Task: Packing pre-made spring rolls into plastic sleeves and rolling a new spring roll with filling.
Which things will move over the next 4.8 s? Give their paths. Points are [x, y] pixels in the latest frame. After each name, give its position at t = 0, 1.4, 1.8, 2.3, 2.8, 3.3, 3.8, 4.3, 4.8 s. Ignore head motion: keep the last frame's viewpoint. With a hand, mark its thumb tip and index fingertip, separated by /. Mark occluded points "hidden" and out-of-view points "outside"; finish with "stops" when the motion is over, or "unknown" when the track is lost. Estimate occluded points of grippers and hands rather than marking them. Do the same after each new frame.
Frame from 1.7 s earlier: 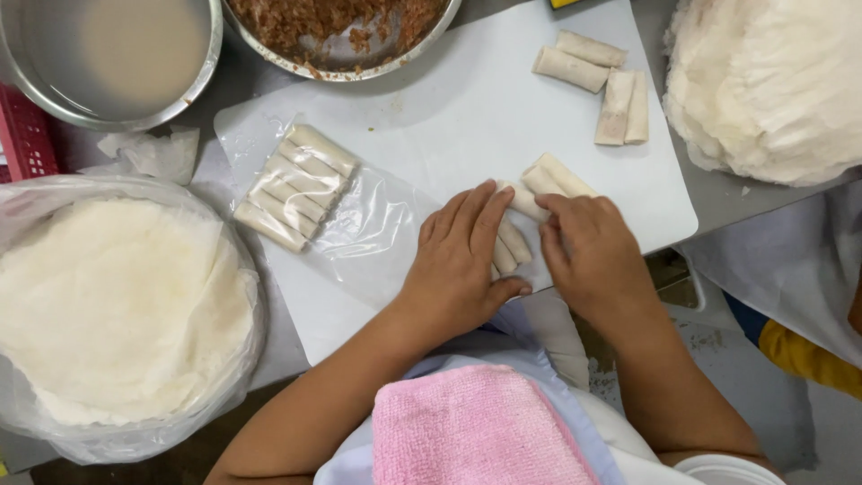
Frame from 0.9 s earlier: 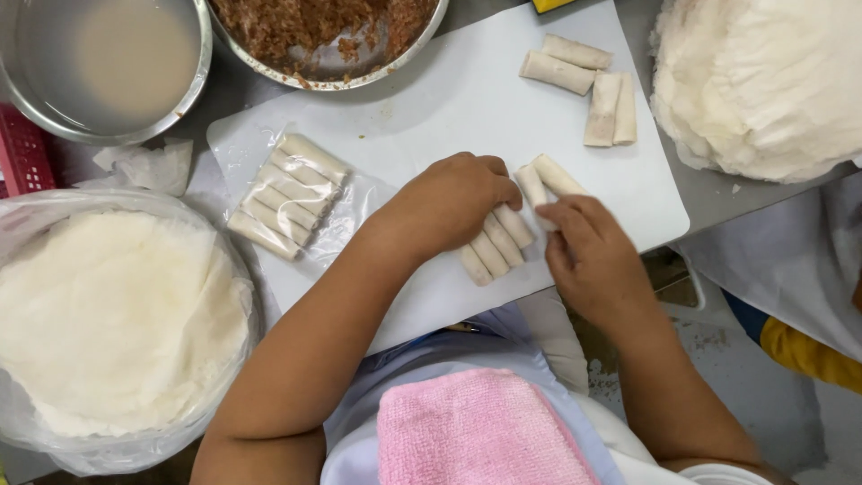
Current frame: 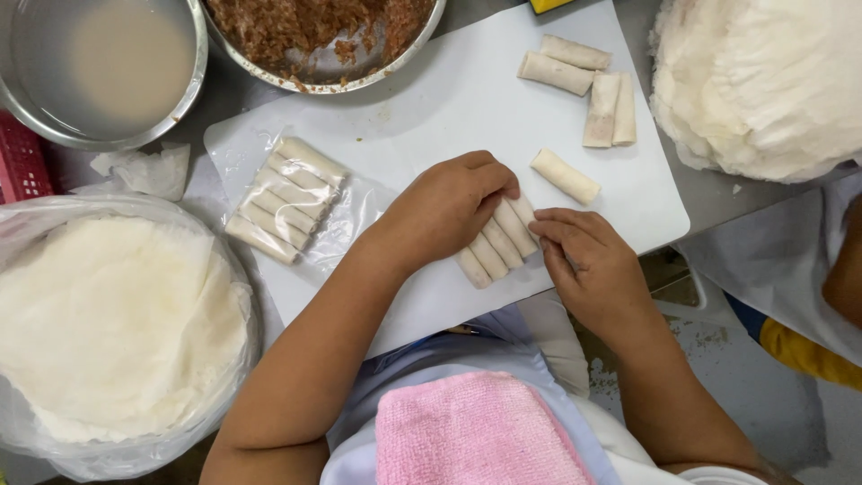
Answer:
clear plastic sleeve with spring rolls: [307, 209] [307, 209] [307, 209] [337, 231] [297, 230] [291, 261] [297, 261] [299, 249] [300, 244]
row of spring rolls: [498, 240] [502, 230] [491, 230] [481, 224] [473, 229] [468, 281] [439, 313] [419, 289] [399, 284]
single spring roll: [524, 214] [524, 235] [491, 203] hidden hidden hidden hidden hidden hidden
single spring roll: [564, 176] [541, 236] [494, 185] hidden hidden hidden hidden hidden hidden
left hand: [496, 197]/[509, 195] [448, 217]/[458, 204] [469, 173]/[487, 162] [316, 221]/[306, 186] [405, 282]/[380, 242] [374, 302]/[393, 293] [366, 298]/[377, 287] [369, 319]/[365, 299] [374, 320]/[358, 290]
right hand: [548, 237]/[535, 230] [557, 260]/[544, 237] [481, 286]/[482, 248] [455, 276]/[473, 189] [449, 295]/[440, 205] [471, 349]/[444, 291] [458, 370]/[416, 333] [398, 343]/[419, 284] [382, 313]/[374, 279]

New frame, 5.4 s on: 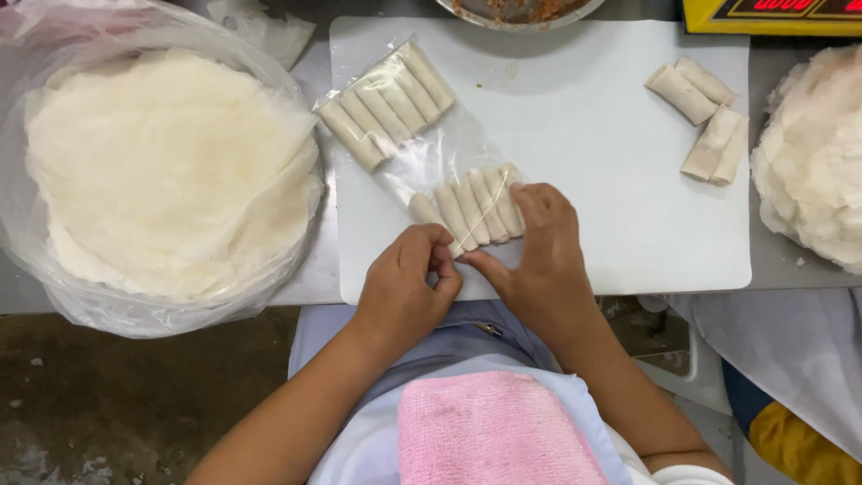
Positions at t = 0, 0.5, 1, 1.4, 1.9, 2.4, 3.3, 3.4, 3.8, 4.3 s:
clear plastic sleeve with spring rolls: [422, 151] [425, 145] [431, 145] [421, 160] [424, 158] [423, 169] [421, 169] [422, 166] [421, 161] [410, 159]
row of spring rolls: [469, 212] [485, 209] [463, 181] [447, 195] [452, 191] [446, 214] [438, 195] [438, 194] [437, 192] [428, 188]
left hand: [439, 263]/[444, 240] [526, 238]/[506, 205] [487, 252]/[474, 208] [431, 258]/[426, 247] [430, 255]/[428, 245] [418, 286]/[421, 276] [423, 273]/[431, 267] stops
right hand: [469, 259]/[518, 195] [519, 195]/[521, 189] [526, 213]/[529, 215] [453, 252]/[469, 183] [514, 209]/[507, 158] [445, 265]/[451, 208] [484, 217]/[505, 158] [485, 215]/[501, 158] [464, 225]/[494, 157] [444, 221]/[471, 151]

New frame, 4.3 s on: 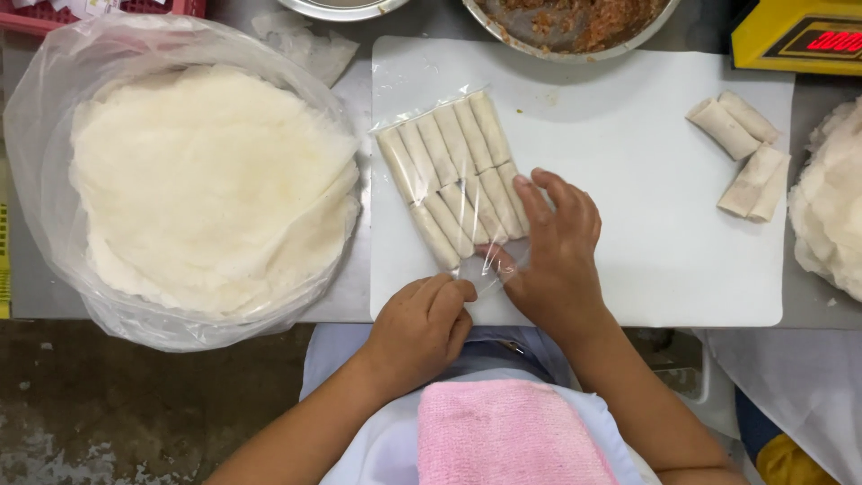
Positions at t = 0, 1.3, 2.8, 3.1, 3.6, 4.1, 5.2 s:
row of spring rolls: [469, 214] [477, 210] [489, 214] [494, 212] [500, 213] [472, 216] [481, 210]
left hand: [459, 298]/[471, 298] [466, 279]/[470, 284] [473, 181]/[471, 177] [480, 190]/[478, 190] [509, 202]/[506, 195] [476, 301]/[479, 290] [509, 294]/[505, 267]
right hand: [481, 247]/[516, 181] [502, 273]/[487, 273] [508, 259]/[516, 261] [540, 248]/[546, 242] [535, 241]/[549, 237] [475, 252]/[499, 209] [502, 243]/[533, 196]

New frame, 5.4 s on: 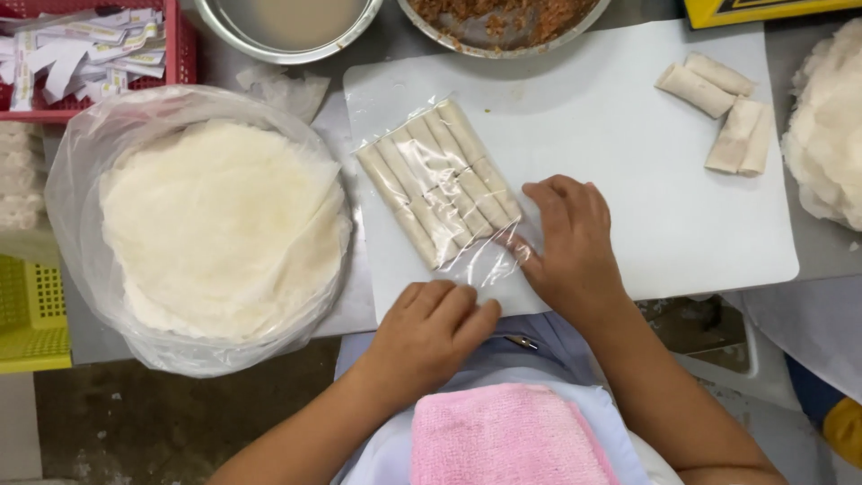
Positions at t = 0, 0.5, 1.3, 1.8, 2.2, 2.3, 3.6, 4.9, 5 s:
clear plastic sleeve with spring rolls: [442, 189] [444, 187] [244, 433] outside outside [4, 278] hidden hidden hidden
row of spring rolls: [459, 216] [461, 212] [164, 332] outside [44, 295] [56, 285] hidden hidden hidden
left hand: [470, 304]/[487, 304] [468, 294]/[470, 273] outside/[223, 460] outside outside outside [161, 237]/[122, 199] [448, 172]/[453, 182] [444, 159]/[445, 171]
right hand: [501, 235]/[524, 192] [524, 226]/[536, 197] [327, 466]/[305, 445] [441, 292]/[436, 274] [483, 274]/[478, 271] [481, 272]/[477, 271] [481, 285]/[467, 270] [593, 133]/[585, 127] [564, 129]/[555, 124]

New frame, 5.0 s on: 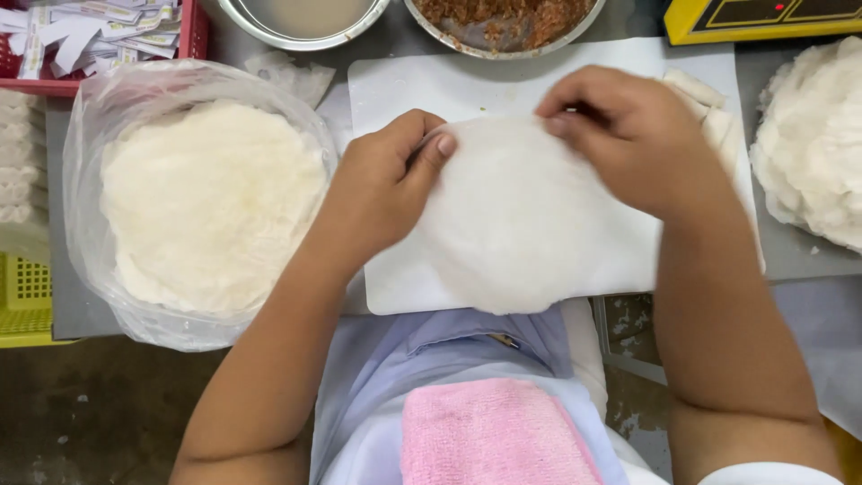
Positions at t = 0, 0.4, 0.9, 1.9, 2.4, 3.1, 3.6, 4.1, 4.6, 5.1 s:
spring roll wrapper: [509, 213] [474, 176] [472, 182] [472, 182] [472, 182] [468, 159] [472, 170] [471, 160] [474, 153] [487, 155]
metal fork: hidden hidden outside [547, 210] [520, 217] [574, 19] stops
left hand: [444, 144]/[444, 157] [520, 273]/[517, 213] [514, 297]/[514, 227] [446, 256]/[455, 271] [447, 247]/[458, 249] [472, 210]/[471, 192] [447, 223]/[451, 206] [446, 189]/[439, 191] [443, 196]/[451, 186] [458, 209]/[474, 196]
right hand: [554, 124]/[546, 120] [550, 10]/[539, 6] outside [615, 230]/[588, 211] [570, 213]/[548, 212] [490, 182]/[498, 181] [508, 210]/[504, 206] [508, 177]/[507, 178] [480, 201]/[461, 181] [519, 200]/[508, 186]

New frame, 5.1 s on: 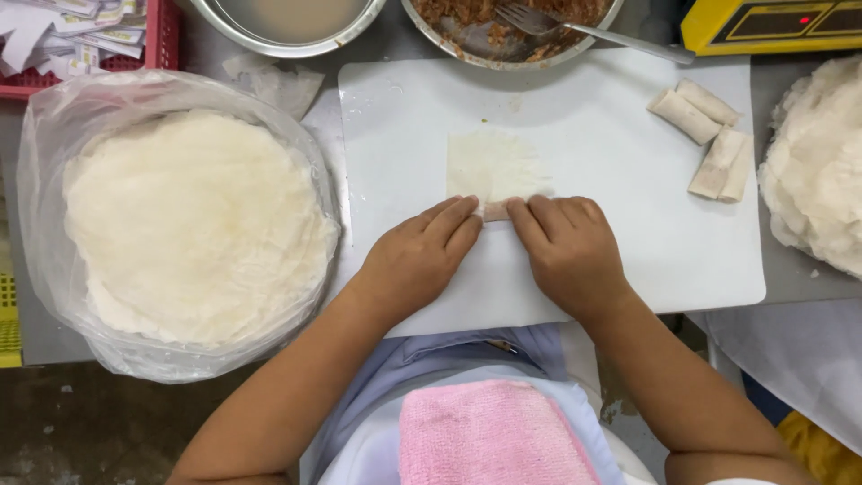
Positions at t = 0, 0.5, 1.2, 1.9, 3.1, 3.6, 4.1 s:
spring roll wrapper: [493, 178] [481, 173] [479, 177] [460, 256] [465, 263] [468, 253] [468, 241]
left hand: [461, 232]/[477, 218] [476, 218]/[482, 207] [468, 210]/[468, 193] [438, 285]/[455, 273] [460, 297]/[453, 274] [453, 272]/[455, 265] [444, 222]/[444, 227]
right hand: [525, 223]/[512, 206] [501, 222]/[495, 212] [494, 169]/[490, 145] unknown

